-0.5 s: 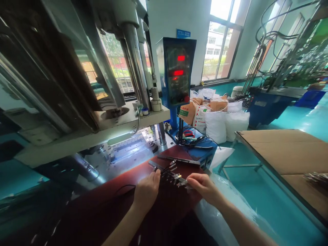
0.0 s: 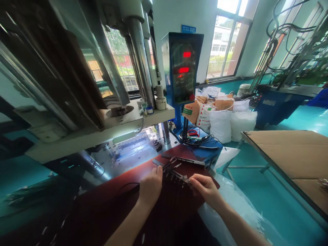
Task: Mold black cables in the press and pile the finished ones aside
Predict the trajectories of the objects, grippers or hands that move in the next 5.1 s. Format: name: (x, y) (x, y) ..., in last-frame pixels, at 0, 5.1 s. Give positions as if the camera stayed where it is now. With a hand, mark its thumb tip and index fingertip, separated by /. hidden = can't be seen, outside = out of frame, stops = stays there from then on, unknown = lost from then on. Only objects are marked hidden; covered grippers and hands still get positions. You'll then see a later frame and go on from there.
black cable bundle: (169, 178) (147, 195)
left hand: (157, 173)/(159, 169) (86, 207)/(87, 209)
right hand: (190, 179)/(190, 187) (192, 185)/(182, 176)

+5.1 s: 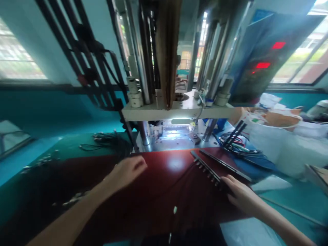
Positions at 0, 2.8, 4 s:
black cable bundle: (180, 180) (175, 154) (176, 153)
left hand: (144, 166)/(143, 167) (166, 133)/(166, 130) (185, 136)/(185, 127)
right hand: (232, 195)/(220, 181) (186, 130)/(185, 128) (187, 133)/(182, 131)

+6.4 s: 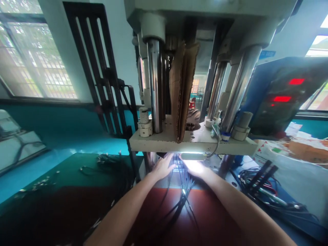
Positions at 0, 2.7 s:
left hand: (176, 164)/(176, 154) (174, 157)/(174, 155)

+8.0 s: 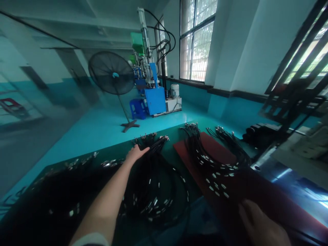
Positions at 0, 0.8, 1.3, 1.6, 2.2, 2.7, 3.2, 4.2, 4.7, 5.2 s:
black cable bundle: (139, 148) (144, 144) (152, 127) (163, 105) outside hidden hidden hidden hidden hidden
right hand: (239, 203)/(236, 204) (256, 226)/(246, 214) (260, 243)/(249, 225) outside/(251, 239) outside unknown

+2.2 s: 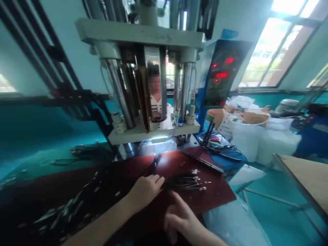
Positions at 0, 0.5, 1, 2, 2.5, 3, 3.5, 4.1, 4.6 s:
black cable bundle: (173, 182) (183, 178) (193, 174) (199, 175) (199, 176) (199, 175) (194, 170) (198, 177) (197, 174)
left hand: (159, 188)/(162, 181) (163, 190)/(164, 186) (193, 191)/(197, 188) (207, 179)/(207, 180) (210, 187)/(208, 189) (209, 180)/(205, 184) (203, 173)/(198, 177) (210, 182)/(208, 186) (206, 176)/(203, 181)
right hand: (166, 217)/(165, 192) (188, 173)/(184, 169) (191, 177)/(182, 172) (209, 171)/(202, 177) (207, 165)/(197, 161) (203, 166)/(197, 162) (210, 181)/(207, 180) (209, 173)/(202, 172) (210, 174)/(203, 171)

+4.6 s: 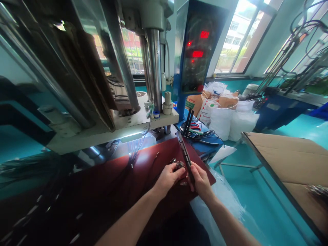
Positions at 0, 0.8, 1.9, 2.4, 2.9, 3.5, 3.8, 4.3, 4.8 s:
metal fixture bar: (186, 159) (184, 160) (181, 160) (182, 159) (179, 161) (180, 161) (180, 161) (176, 162) (176, 162)
black cable bundle: (178, 168) (179, 169) (178, 169) (179, 168) (176, 169) (174, 172) (175, 173) (174, 173) (171, 172)
left hand: (187, 169)/(185, 174) (188, 175)/(184, 177) (182, 162)/(180, 165) (183, 164)/(181, 169) (183, 166)/(179, 170) (173, 156)/(173, 162) (178, 158)/(174, 165) (176, 158)/(173, 167) (165, 150)/(169, 155)
right hand: (191, 165)/(185, 162) (188, 168)/(184, 161) stops

